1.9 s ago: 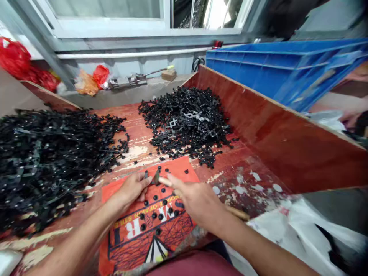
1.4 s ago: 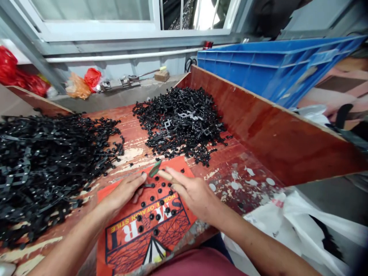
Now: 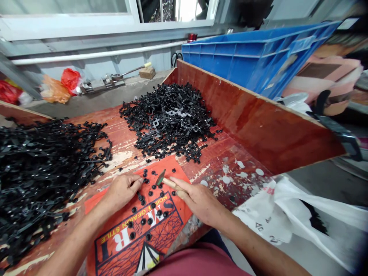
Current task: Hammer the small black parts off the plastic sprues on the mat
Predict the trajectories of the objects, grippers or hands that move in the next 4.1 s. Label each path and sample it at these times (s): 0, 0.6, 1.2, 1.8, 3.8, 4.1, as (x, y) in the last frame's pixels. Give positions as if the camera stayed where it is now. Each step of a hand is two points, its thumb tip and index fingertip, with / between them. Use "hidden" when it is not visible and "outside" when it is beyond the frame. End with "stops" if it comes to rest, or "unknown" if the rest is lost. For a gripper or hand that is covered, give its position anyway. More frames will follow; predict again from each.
small hammer with wooden handle: (173, 185) (161, 173) (169, 168) (172, 171) (176, 183) (163, 172)
black plastic sprue: (141, 186) (140, 190) (140, 185) (146, 179) hidden (138, 184)
left hand: (142, 180)/(136, 192) (142, 180)/(134, 192) (142, 180)/(137, 192) (135, 183)/(141, 190) unknown
right hand: (180, 190)/(170, 176) (167, 184)/(157, 167) (165, 177)/(158, 168) (158, 187)/(163, 184) (180, 192)/(177, 193) (171, 181)/(159, 165)

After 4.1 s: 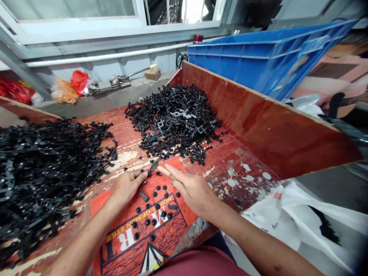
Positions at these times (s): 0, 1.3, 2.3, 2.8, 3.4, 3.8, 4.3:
small hammer with wooden handle: (168, 173) (176, 171) (176, 174) (176, 176) (175, 175) (165, 163) (163, 164)
right hand: (176, 183)/(164, 166) (181, 178)/(171, 162) (184, 182)/(174, 167) (182, 182)/(174, 168) (183, 182)/(173, 168) (173, 169)/(161, 155) (168, 172)/(160, 158)

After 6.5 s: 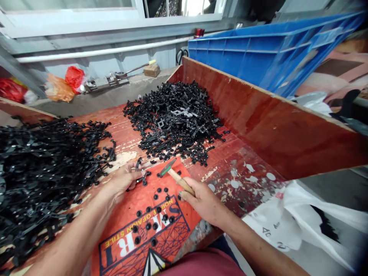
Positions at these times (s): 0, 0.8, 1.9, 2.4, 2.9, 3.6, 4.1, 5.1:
small hammer with wooden handle: (182, 182) (163, 167) (161, 167) (190, 176) (189, 178) (188, 177) (192, 172) (193, 191)
black plastic sprue: hidden hidden hidden hidden hidden (144, 144) (154, 177) (160, 204)
right hand: (183, 193)/(183, 195) (172, 173)/(158, 160) (167, 178)/(159, 162) (193, 180)/(183, 165) (192, 183)/(182, 173) (192, 184)/(182, 173) (191, 179)/(188, 180) (179, 206)/(182, 204)

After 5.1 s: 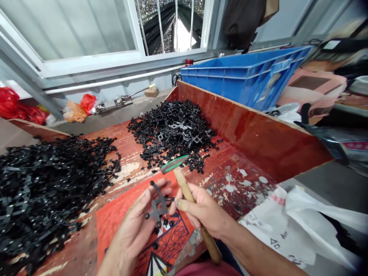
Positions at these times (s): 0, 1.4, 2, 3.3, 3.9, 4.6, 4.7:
small hammer with wooden handle: (186, 190) (182, 181) (170, 182) (173, 178) (187, 192) (188, 197) (187, 197)
black plastic sprue: (159, 202) (153, 182) (153, 185) (153, 187) (146, 194) (155, 193) (155, 192)
left hand: (152, 190)/(160, 189) (156, 179)/(152, 188) (157, 181)/(155, 189) (155, 179)/(155, 187) (154, 196)/(151, 188) (161, 196)/(159, 190) (162, 195)/(159, 190)
right hand: (175, 203)/(177, 202) (187, 186)/(178, 174) (178, 190)/(169, 176) (179, 184)/(171, 170) (191, 198)/(179, 184) (192, 203)/(182, 194) (192, 203)/(182, 194)

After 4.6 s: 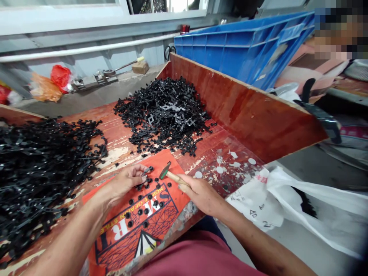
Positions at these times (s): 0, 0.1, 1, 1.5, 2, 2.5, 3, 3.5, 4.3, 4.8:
small hammer with wooden handle: (178, 179) (178, 180) (163, 182) (171, 171) (153, 192) (166, 159) (117, 197) (135, 177) (127, 172) (158, 186)
black plastic sprue: (144, 176) (144, 176) (139, 180) (129, 185) (139, 207) (101, 230) (65, 265) (77, 239) (88, 222) (109, 197)
left hand: (151, 179)/(149, 173) (151, 179)/(149, 174) (149, 178)/(144, 175) (138, 180)/(133, 175) (146, 207)/(143, 202) (105, 235)/(106, 223) (73, 264)/(78, 251) (83, 242)/(79, 229) (93, 216)/(99, 208) (114, 193)/(112, 201)
right hand: (183, 185)/(172, 177) (183, 185)/(172, 177) (172, 187)/(163, 171) (169, 179)/(168, 181) (149, 206)/(150, 202) (167, 163)/(167, 164) (125, 193)/(122, 195) (134, 183)/(135, 182) (133, 180)/(131, 181) (161, 192)/(163, 195)

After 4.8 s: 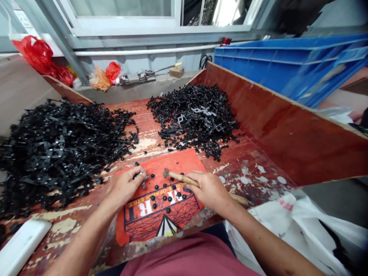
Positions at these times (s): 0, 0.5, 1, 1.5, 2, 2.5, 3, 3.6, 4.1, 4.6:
small hammer with wooden handle: (185, 179) (188, 181) (165, 176) (167, 168) (165, 171) (164, 169) (167, 169) (183, 172) (164, 176) (163, 170)
left hand: (146, 174)/(143, 181) (154, 173)/(151, 177) (150, 172)/(150, 175) (150, 171)/(149, 175) (149, 171)/(147, 174) (149, 170)/(147, 174) (150, 170)/(147, 173) (153, 171)/(149, 173) (150, 173)/(148, 174) (150, 172)/(147, 174)
right hand: (187, 184)/(188, 188) (190, 187)/(183, 181) (172, 183)/(162, 169) (174, 180)/(163, 164) (174, 179)/(163, 163) (175, 181)/(164, 164) (175, 177)/(164, 160) (189, 179)/(179, 163) (171, 183)/(163, 169) (174, 180)/(164, 163)

